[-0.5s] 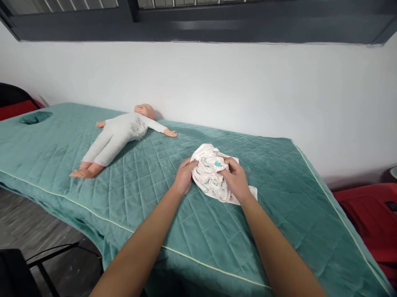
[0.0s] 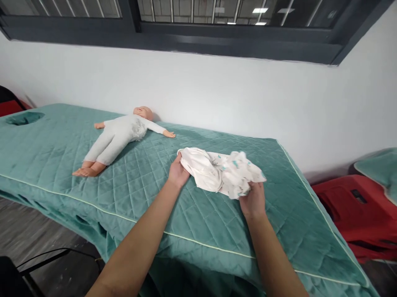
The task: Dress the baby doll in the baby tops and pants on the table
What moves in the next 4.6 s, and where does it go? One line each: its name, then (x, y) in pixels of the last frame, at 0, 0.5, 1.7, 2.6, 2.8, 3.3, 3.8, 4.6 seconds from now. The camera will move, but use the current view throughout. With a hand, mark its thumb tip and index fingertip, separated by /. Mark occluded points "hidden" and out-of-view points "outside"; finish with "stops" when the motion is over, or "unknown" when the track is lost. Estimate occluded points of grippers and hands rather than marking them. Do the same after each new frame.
white printed long-sleeved baby top: (202, 169) (206, 172) (208, 173) (206, 178) (193, 182) (205, 169) (207, 183) (205, 189)
white printed baby pants: (239, 173) (332, 213) (293, 188) (302, 196) stops
left hand: (182, 150)/(190, 149) (188, 151)/(194, 150) (192, 154)/(196, 151) (212, 154)/(213, 152) (214, 137)/(219, 141) (146, 130)/(158, 124) (169, 140)/(162, 141) (196, 167)/(196, 163)
right hand: (244, 179)/(244, 172) (340, 214)/(343, 200) (289, 194)/(297, 184) (227, 168)/(232, 135) (204, 141)/(195, 131) (253, 136)/(243, 133) (267, 154)/(260, 153) (211, 170)/(218, 164)

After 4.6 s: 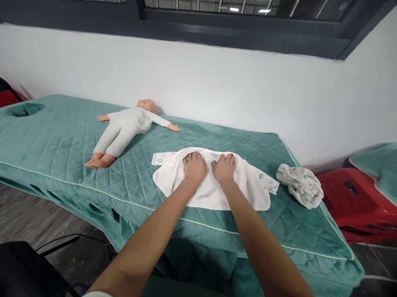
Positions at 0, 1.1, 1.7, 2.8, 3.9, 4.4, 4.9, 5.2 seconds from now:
white printed long-sleeved baby top: (212, 180) (210, 178) (213, 159) (214, 153) stops
left hand: (203, 160)/(202, 156) (199, 158)/(194, 153) (204, 141)/(199, 137) (206, 135)/(199, 136) (209, 165)/(204, 155) (208, 188)/(205, 175) (208, 196)/(205, 182) unknown
right hand: (216, 162)/(223, 157) (221, 160)/(225, 157) (222, 146)/(230, 139) (221, 141)/(230, 139) (213, 172)/(222, 163) (213, 193)/(220, 180) (212, 203)/(217, 187) (212, 206)/(216, 190)

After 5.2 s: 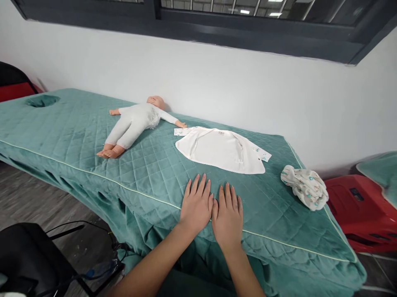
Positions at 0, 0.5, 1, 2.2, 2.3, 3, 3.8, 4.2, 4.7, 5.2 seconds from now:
right hand: (216, 200)/(220, 186) (214, 205)/(218, 190) (242, 196)/(247, 184) (253, 198)/(258, 184) (253, 198)/(257, 185) (209, 138)/(212, 133) (204, 139)/(206, 132) (203, 139)/(206, 131) (203, 139)/(205, 132) (203, 140)/(204, 129)

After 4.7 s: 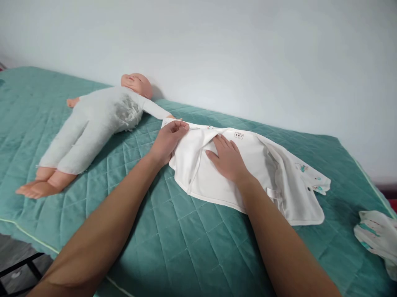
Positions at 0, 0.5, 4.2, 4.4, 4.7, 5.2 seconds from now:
baby doll: (103, 116) (103, 116) (247, 160) (240, 158) (238, 160) (238, 167)
white printed long-sleeved baby top: (239, 173) (239, 174) (291, 203) (291, 203) (283, 194) (201, 175)
left hand: (190, 126)/(188, 128) (185, 130)/(186, 128) (244, 156)/(240, 149) (220, 148)/(219, 148) (203, 144)/(205, 141) (202, 141)/(203, 140)

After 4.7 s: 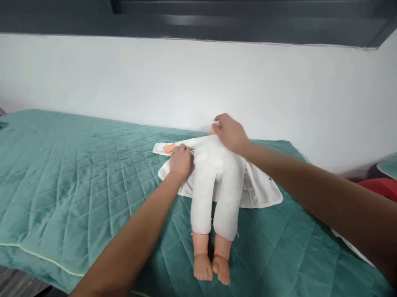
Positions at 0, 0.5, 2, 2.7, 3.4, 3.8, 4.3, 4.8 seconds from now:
white printed long-sleeved baby top: (251, 186) (190, 183) (191, 178) (193, 170) (244, 188) (242, 189) (208, 171) (209, 161)
left hand: (188, 156)/(190, 154) (187, 154)/(188, 153) (191, 152)/(191, 154) (187, 151)/(185, 154) (205, 133)/(204, 140) (218, 134)/(216, 141) (236, 145)/(238, 148) (239, 140)/(240, 136)
right hand: (216, 123)/(214, 120) (189, 149)/(188, 145) (195, 147)/(199, 147) (251, 150)/(252, 151) (238, 147)/(240, 142) (231, 148)/(236, 145) stops

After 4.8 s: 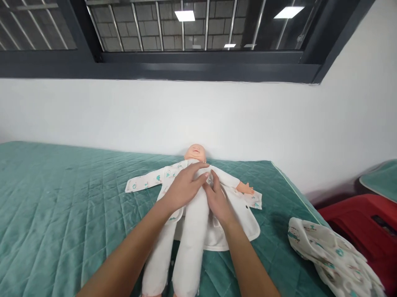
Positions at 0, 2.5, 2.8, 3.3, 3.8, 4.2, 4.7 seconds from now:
baby doll: (192, 202) (185, 188) (186, 188) (185, 202) stops
white printed long-sleeved baby top: (180, 194) hidden (223, 205) (189, 197) (189, 186) (180, 193) (180, 193)
left hand: (207, 172)/(210, 166) (226, 187)/(225, 187) (222, 183)/(223, 177) (207, 162)/(206, 162) (186, 157)/(192, 153) (158, 193)/(162, 188) (160, 232)/(164, 203)

